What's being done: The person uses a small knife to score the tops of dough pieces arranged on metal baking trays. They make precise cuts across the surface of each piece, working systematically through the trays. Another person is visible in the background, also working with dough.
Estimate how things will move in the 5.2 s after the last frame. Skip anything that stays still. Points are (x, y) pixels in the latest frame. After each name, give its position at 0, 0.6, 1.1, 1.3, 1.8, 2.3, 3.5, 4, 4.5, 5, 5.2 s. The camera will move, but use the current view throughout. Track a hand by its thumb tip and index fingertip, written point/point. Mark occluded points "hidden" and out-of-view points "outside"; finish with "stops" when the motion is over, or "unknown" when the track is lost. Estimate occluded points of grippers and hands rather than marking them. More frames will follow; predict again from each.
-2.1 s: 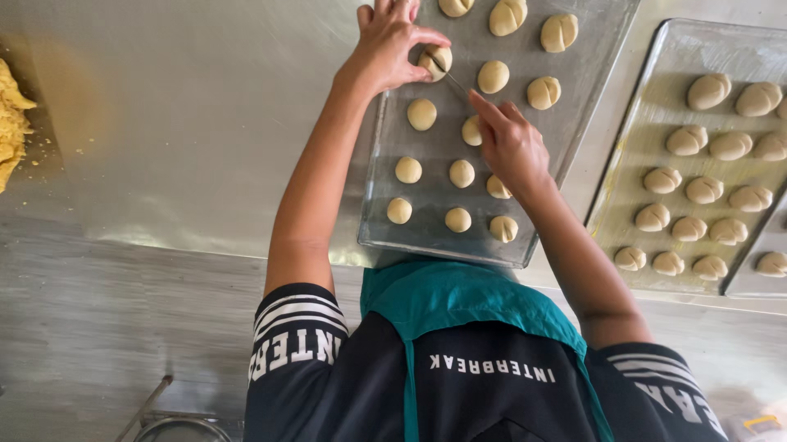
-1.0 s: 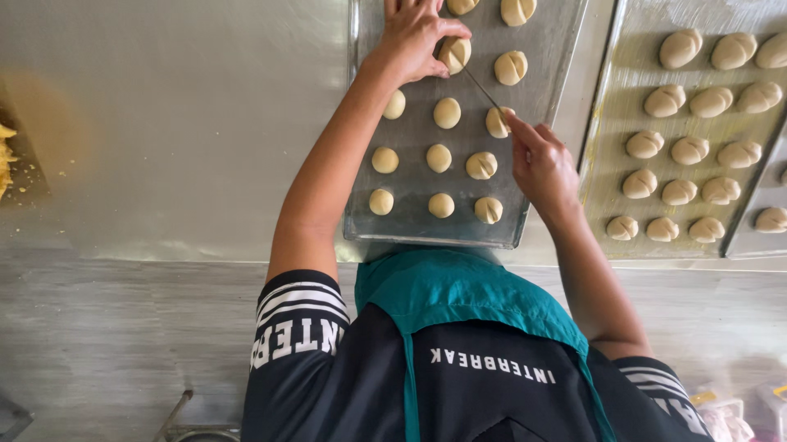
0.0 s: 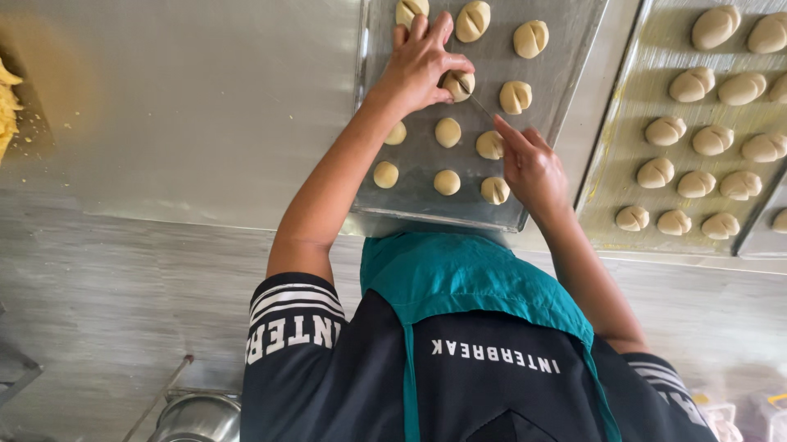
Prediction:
small black-handled knife: (489, 114) (426, 95) (399, 81) (434, 113) (470, 145) (450, 136) (349, 150) (337, 167) (324, 189) (317, 171) (346, 215)
left hand: (447, 102)/(467, 73) (383, 96)/(395, 57) (389, 96)/(397, 63) (386, 102)/(397, 59) (438, 137)/(446, 105) (429, 139)/(440, 115) (329, 141)/(342, 125) (305, 138)/(314, 108) (301, 179)/(309, 161) (297, 167)/(312, 149) (296, 175)/(311, 150)
right hand: (504, 143)/(497, 118) (450, 125)/(436, 100) (418, 108)/(402, 82) (458, 141)/(447, 121) (489, 172)/(480, 153) (463, 157)/(453, 138) (359, 175)/(351, 153) (353, 195)/(347, 178) (335, 214)/(328, 197) (327, 196)/(319, 175) (357, 239)/(352, 223)

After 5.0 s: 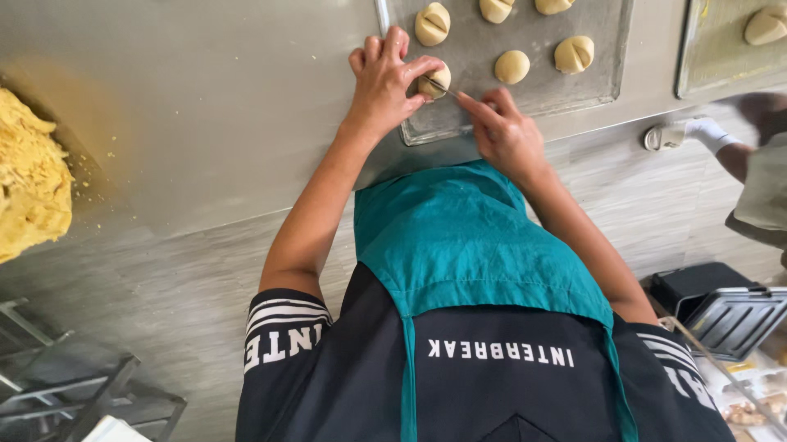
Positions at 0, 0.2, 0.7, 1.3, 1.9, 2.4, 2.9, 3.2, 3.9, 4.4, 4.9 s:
small black-handled knife: (455, 95) (506, 130) (555, 113) (556, 106) outside outside outside outside outside outside outside
left hand: (427, 101)/(439, 70) (429, 112)/(439, 72) (512, 103)/(530, 66) (506, 98)/(530, 63) (418, 28)/(405, 5) (422, 30)/(409, 10) outside outside outside outside outside
right hand: (476, 119)/(461, 97) (529, 152)/(518, 136) (576, 139)/(569, 118) (575, 130)/(567, 112) (721, 31)/(715, 26) outside (621, 4)/outside (551, 40)/(561, 17) (513, 29)/(520, 11) (496, 23)/outside (504, 46)/(522, 5)

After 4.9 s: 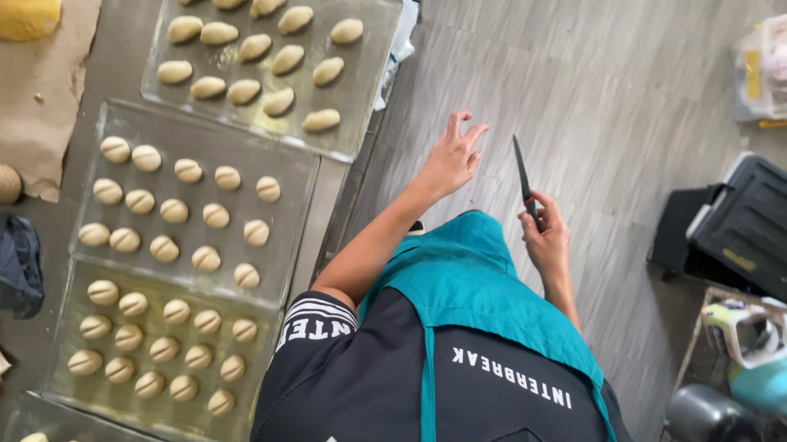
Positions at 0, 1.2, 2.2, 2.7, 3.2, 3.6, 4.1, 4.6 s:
small black-handled knife: (526, 187) (751, 182) (711, 186) (711, 191) (720, 187) (698, 180) (734, 201) (703, 184)
left hand: (476, 157)/(484, 130) (628, 149)/(638, 126) (671, 190)/(688, 177) (669, 192)/(685, 178) (669, 196)/(684, 180) (671, 194)/(679, 182) (671, 197)/(685, 175) (671, 201)/(677, 183)
right hand: (523, 216)/(531, 195) (768, 206)/(769, 195) (736, 206)/(717, 183) (746, 216)/(725, 191) (757, 211)/(736, 187) (722, 198)/(704, 177) (776, 224)/(753, 200) (728, 201)/(710, 179)

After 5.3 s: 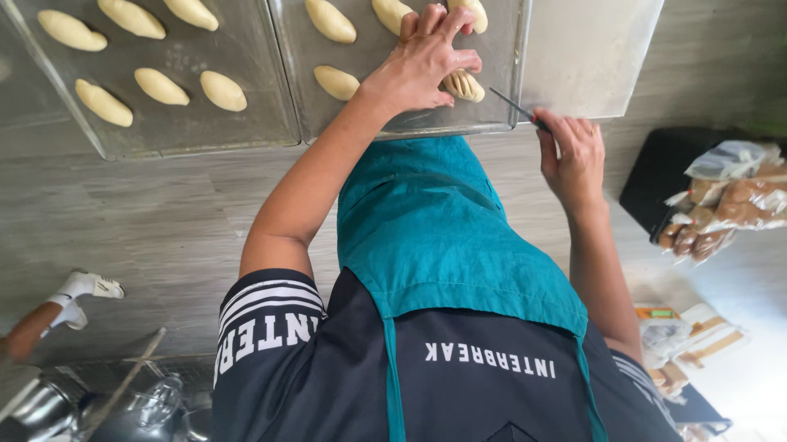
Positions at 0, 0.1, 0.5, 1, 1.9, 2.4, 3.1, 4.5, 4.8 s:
small black-handled knife: (525, 113) (525, 97) (500, 75) (566, 101) (559, 113) (469, 107) (409, 97) (416, 145) (415, 134)
left hand: (449, 104)/(470, 75) (456, 102)/(471, 73) (471, 93)/(475, 74) (473, 95)/(480, 73) (464, 105)/(477, 74) (365, 60)/(386, 35) (390, 90)/(398, 75) (379, 93)/(383, 78) (377, 99)/(388, 82)
right hand: (544, 129)/(538, 112) (547, 109)/(539, 93) (518, 85)/(505, 67) (583, 113)/(574, 98) (587, 133)/(576, 115) (490, 131)/(479, 106) (424, 126)/(414, 96) (429, 175)/(425, 150) (428, 170)/(424, 142)

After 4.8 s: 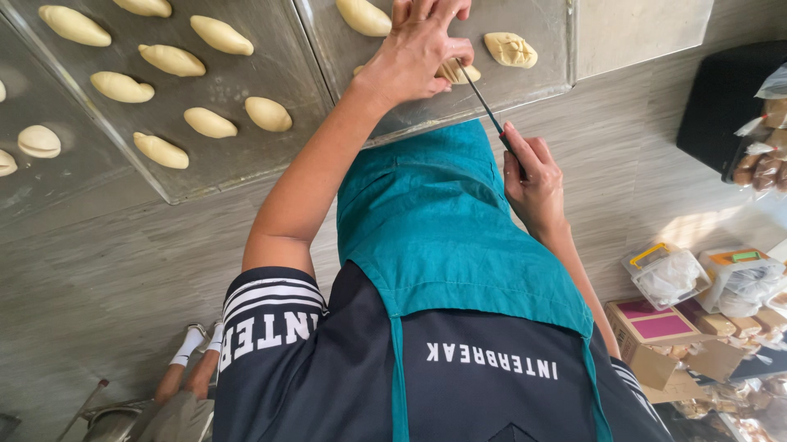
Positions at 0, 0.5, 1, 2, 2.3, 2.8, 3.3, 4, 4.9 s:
small black-handled knife: (493, 119) (478, 106) (520, 106) (535, 102) (504, 90) (513, 99) (521, 102) (412, 97) (387, 118)
left hand: (446, 88)/(459, 68) (450, 87)/(456, 68) (452, 98)/(466, 60) (457, 87)/(463, 62) (456, 88)/(463, 62) (453, 86)/(463, 60) (454, 89)/(462, 60) (319, 65)/(338, 29) (370, 86)/(376, 71)
right hand: (510, 155)/(505, 126) (489, 132)/(485, 103) (545, 112)/(537, 95) (566, 121)/(555, 103) (531, 102)/(517, 86) (541, 114)/(528, 97) (553, 119)/(537, 102) (441, 129)/(424, 101) (404, 143)/(393, 119)

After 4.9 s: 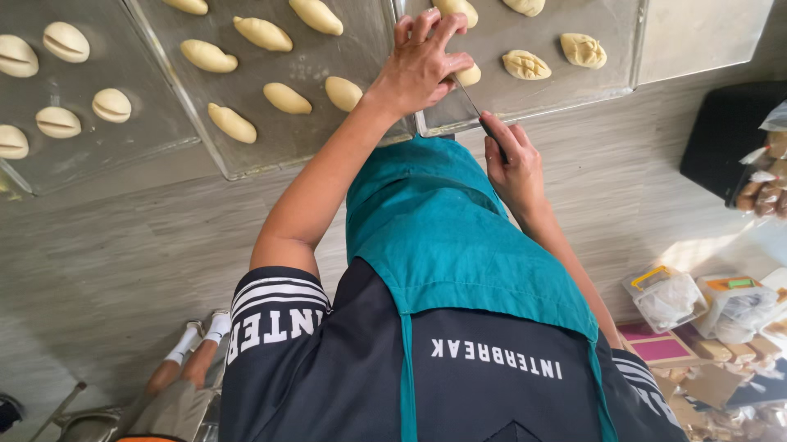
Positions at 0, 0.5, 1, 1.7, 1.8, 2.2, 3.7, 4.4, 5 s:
small black-handled knife: (477, 113) (493, 140) (482, 125) (496, 146) (491, 130) (475, 118) (486, 83) (498, 96) (536, 119)
left hand: (454, 84)/(466, 68) (454, 89)/(463, 69) (447, 93)/(459, 75) (450, 96)/(459, 74) (446, 95)/(464, 71) (448, 99)/(457, 79) (459, 90)/(468, 72) stops
right hand: (489, 138)/(484, 114) (508, 169)/(504, 146) (495, 153)/(491, 127) (510, 178)/(508, 152) (504, 163)/(503, 138) (485, 141)/(483, 114) (509, 97)/(496, 80) (521, 112)/(507, 95) (563, 139)/(552, 123)

